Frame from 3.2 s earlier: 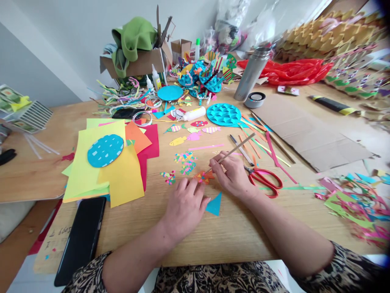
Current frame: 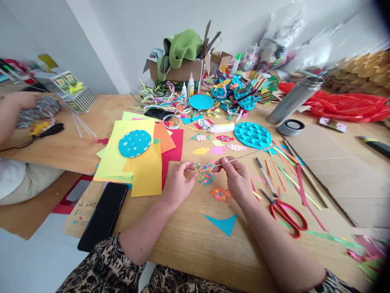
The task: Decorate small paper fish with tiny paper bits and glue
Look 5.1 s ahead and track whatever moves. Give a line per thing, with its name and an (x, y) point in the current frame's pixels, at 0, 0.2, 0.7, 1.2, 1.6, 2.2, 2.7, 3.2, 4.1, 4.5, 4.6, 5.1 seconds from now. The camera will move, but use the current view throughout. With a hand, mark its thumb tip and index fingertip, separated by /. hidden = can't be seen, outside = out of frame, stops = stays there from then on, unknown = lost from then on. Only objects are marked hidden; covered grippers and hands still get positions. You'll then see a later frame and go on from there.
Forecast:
thin wooden stick: (232, 160) (231, 160) (231, 161) (228, 163) (222, 164) (262, 168) (259, 179) (254, 178) stops
left hand: (194, 173)/(194, 164) (197, 173)/(196, 164) (197, 174)/(198, 165) (192, 182)/(201, 182) (193, 184)/(201, 185) (202, 196)/(215, 194) (210, 209)/(225, 199) (211, 209)/(224, 201) stops
right hand: (221, 158)/(216, 166) (220, 158)/(216, 167) (220, 158)/(215, 167) (213, 166)/(211, 173) (209, 167)/(208, 173) (238, 171)/(233, 178) (238, 182)/(235, 190) (236, 182)/(234, 191) stops

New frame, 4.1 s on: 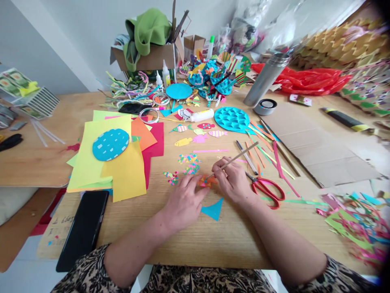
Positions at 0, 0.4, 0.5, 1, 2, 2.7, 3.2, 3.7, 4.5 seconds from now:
thin wooden stick: (232, 160) (232, 160) (232, 161) (232, 161) (232, 160) (230, 160) (248, 163) (225, 182) (225, 181)
left hand: (198, 198)/(210, 190) (198, 199)/(210, 190) (198, 199)/(210, 190) (198, 199)/(210, 190) (196, 195)/(206, 183) (195, 195)/(207, 183) (194, 183)/(199, 176) (191, 180)/(198, 175) (189, 179)/(196, 174)
right hand: (216, 167)/(215, 175) (215, 166)/(215, 175) (215, 166)/(215, 175) (216, 166)/(215, 175) (217, 165)/(217, 175) (219, 164)/(217, 174) (228, 156)/(221, 158) (217, 175)/(212, 175) (218, 175)/(212, 176)

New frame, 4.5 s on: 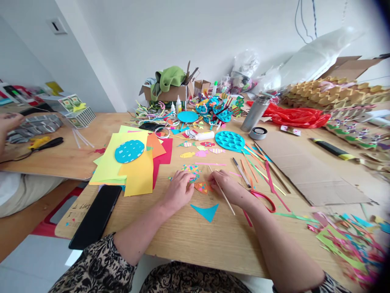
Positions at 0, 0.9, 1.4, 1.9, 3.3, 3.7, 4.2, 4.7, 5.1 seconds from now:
left hand: (190, 184)/(197, 179) (194, 180)/(193, 172) (195, 183)/(196, 175) (195, 185)/(196, 176) (198, 184)/(196, 176) (199, 189)/(197, 176) (198, 188)/(198, 177) (199, 191)/(200, 180) (196, 184)/(196, 175)
right hand: (216, 184)/(210, 184) (206, 185)/(206, 185) (200, 182)/(203, 182) (198, 185)/(202, 184) (198, 187)/(201, 185) (198, 183)/(203, 183) (196, 187)/(201, 184) stops

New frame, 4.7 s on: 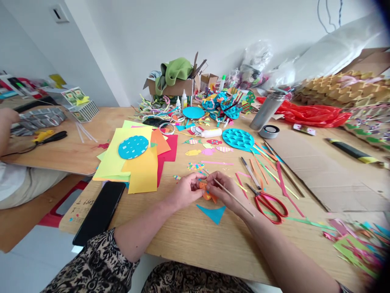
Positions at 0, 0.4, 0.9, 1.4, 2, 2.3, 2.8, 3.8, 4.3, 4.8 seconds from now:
thin wooden stick: (228, 192) (229, 192) (231, 190) (231, 191) (234, 159) (202, 140) (219, 141) (285, 191) (283, 193) (279, 193)
orange paper fish: (207, 191) (204, 181) (205, 184) (206, 189) (208, 157) (193, 144) stops
left hand: (206, 191)/(207, 179) (203, 184)/(202, 174) (203, 183)/(202, 174) (205, 184)/(203, 174) (190, 164)/(192, 165) (183, 161)/(185, 164) (184, 162)/(184, 163) (189, 157)/(188, 151) (192, 149)/(188, 146) unknown
right hand: (203, 186)/(209, 184) (203, 188)/(211, 184) (205, 185)/(213, 181) (205, 185)/(211, 181) (212, 153)/(216, 153) (198, 142)/(197, 140) (208, 137)/(209, 136) (270, 170)/(268, 173) (267, 173)/(270, 176) (263, 173)/(266, 176)

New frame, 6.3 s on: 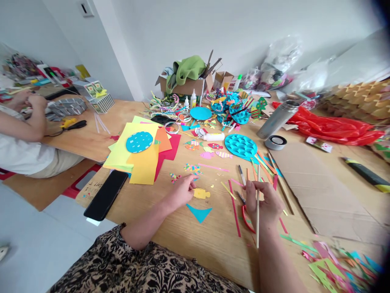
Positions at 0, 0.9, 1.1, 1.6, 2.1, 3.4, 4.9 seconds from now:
thin wooden stick: (258, 205) (257, 198) (274, 195) (238, 179) (235, 179) (222, 181) (219, 183)
left hand: (190, 192)/(199, 179) (192, 201)/(201, 195) (205, 219)/(204, 199) (207, 222)/(204, 199) stops
right hand: (247, 184)/(247, 188) (249, 179)/(250, 178) (243, 173)/(236, 171) (216, 177)/(209, 185) (213, 178)/(210, 192) (203, 184)/(202, 190) (202, 185)/(202, 192)

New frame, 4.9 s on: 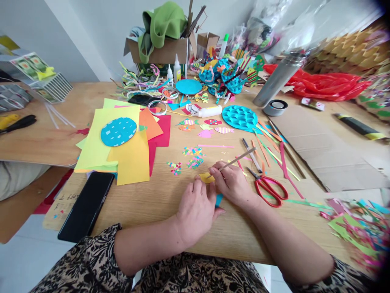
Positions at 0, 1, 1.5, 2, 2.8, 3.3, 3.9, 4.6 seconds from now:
thin wooden stick: (231, 163) (244, 159) (261, 154) (243, 155) (237, 158) (235, 154) stops
right hand: (211, 169)/(211, 177) (217, 165)/(216, 175) (227, 160)/(222, 170) (218, 162)/(220, 174) (215, 165)/(218, 176) (215, 164)/(216, 175) stops

